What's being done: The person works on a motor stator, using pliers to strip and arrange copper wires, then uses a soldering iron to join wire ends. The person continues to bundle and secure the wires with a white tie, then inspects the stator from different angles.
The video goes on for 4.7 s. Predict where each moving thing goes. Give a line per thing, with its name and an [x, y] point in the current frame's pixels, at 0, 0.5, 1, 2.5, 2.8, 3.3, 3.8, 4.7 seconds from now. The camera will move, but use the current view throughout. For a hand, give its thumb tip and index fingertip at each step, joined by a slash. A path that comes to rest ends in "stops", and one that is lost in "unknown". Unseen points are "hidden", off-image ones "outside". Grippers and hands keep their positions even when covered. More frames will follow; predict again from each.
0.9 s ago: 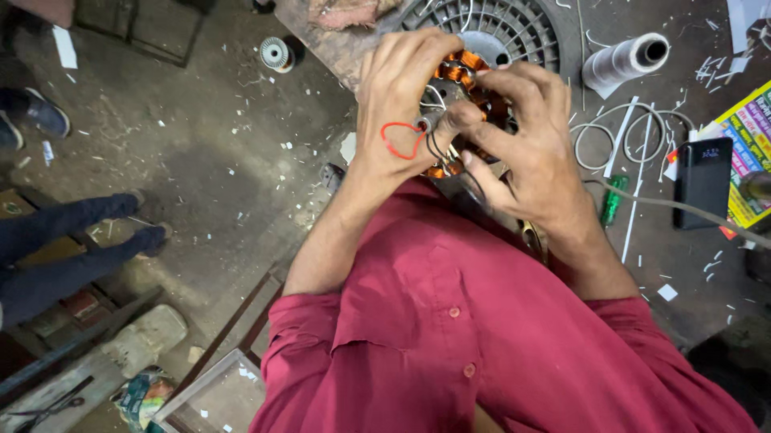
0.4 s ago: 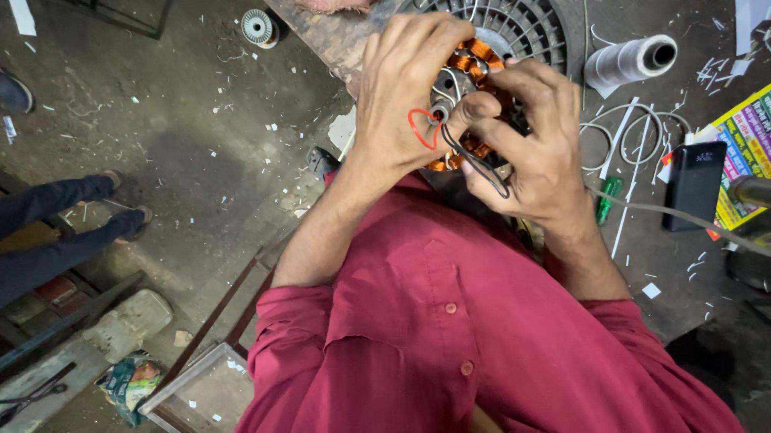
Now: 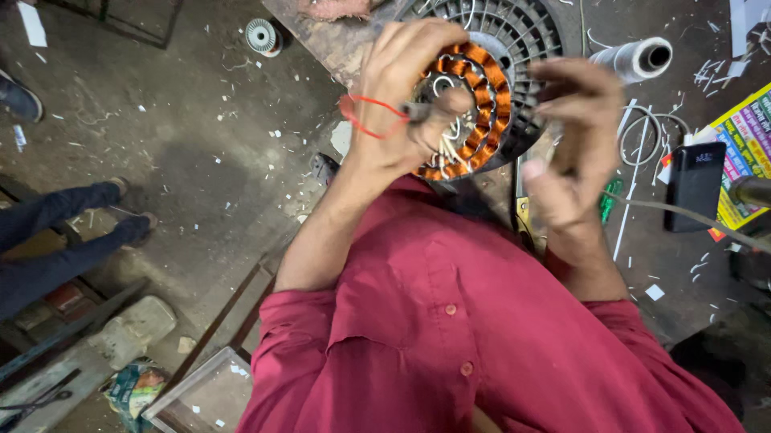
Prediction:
copper-wound motor stator: [458, 111] [434, 105] [449, 101] [560, 57] [617, 29] [549, 64] [501, 50] [493, 36]
white tie string: hidden hidden hidden [568, 85] [639, 51] [563, 87] [497, 86] [503, 64]
left hand: [471, 106]/[451, 38] outside/[446, 36] outside/[449, 21] [457, 124]/[457, 74] [422, 92]/[438, 76] [373, 36]/outside [525, 49]/outside [519, 100]/[503, 89]
right hand: [517, 155]/[535, 117] [442, 159]/[459, 132] [434, 156]/[467, 136] [596, 99]/[550, 92] [677, 86]/[618, 80] [590, 103]/[548, 96] [506, 106]/[480, 105] [488, 127]/[482, 127]

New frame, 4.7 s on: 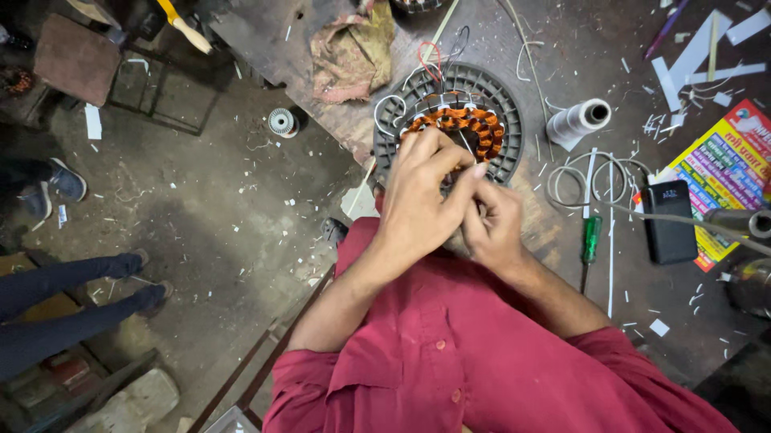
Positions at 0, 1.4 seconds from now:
white tie string: [467, 147] [462, 169]
left hand: [479, 172]/[467, 165] [453, 164]/[454, 162]
right hand: [465, 194]/[460, 194] [493, 213]/[493, 205]

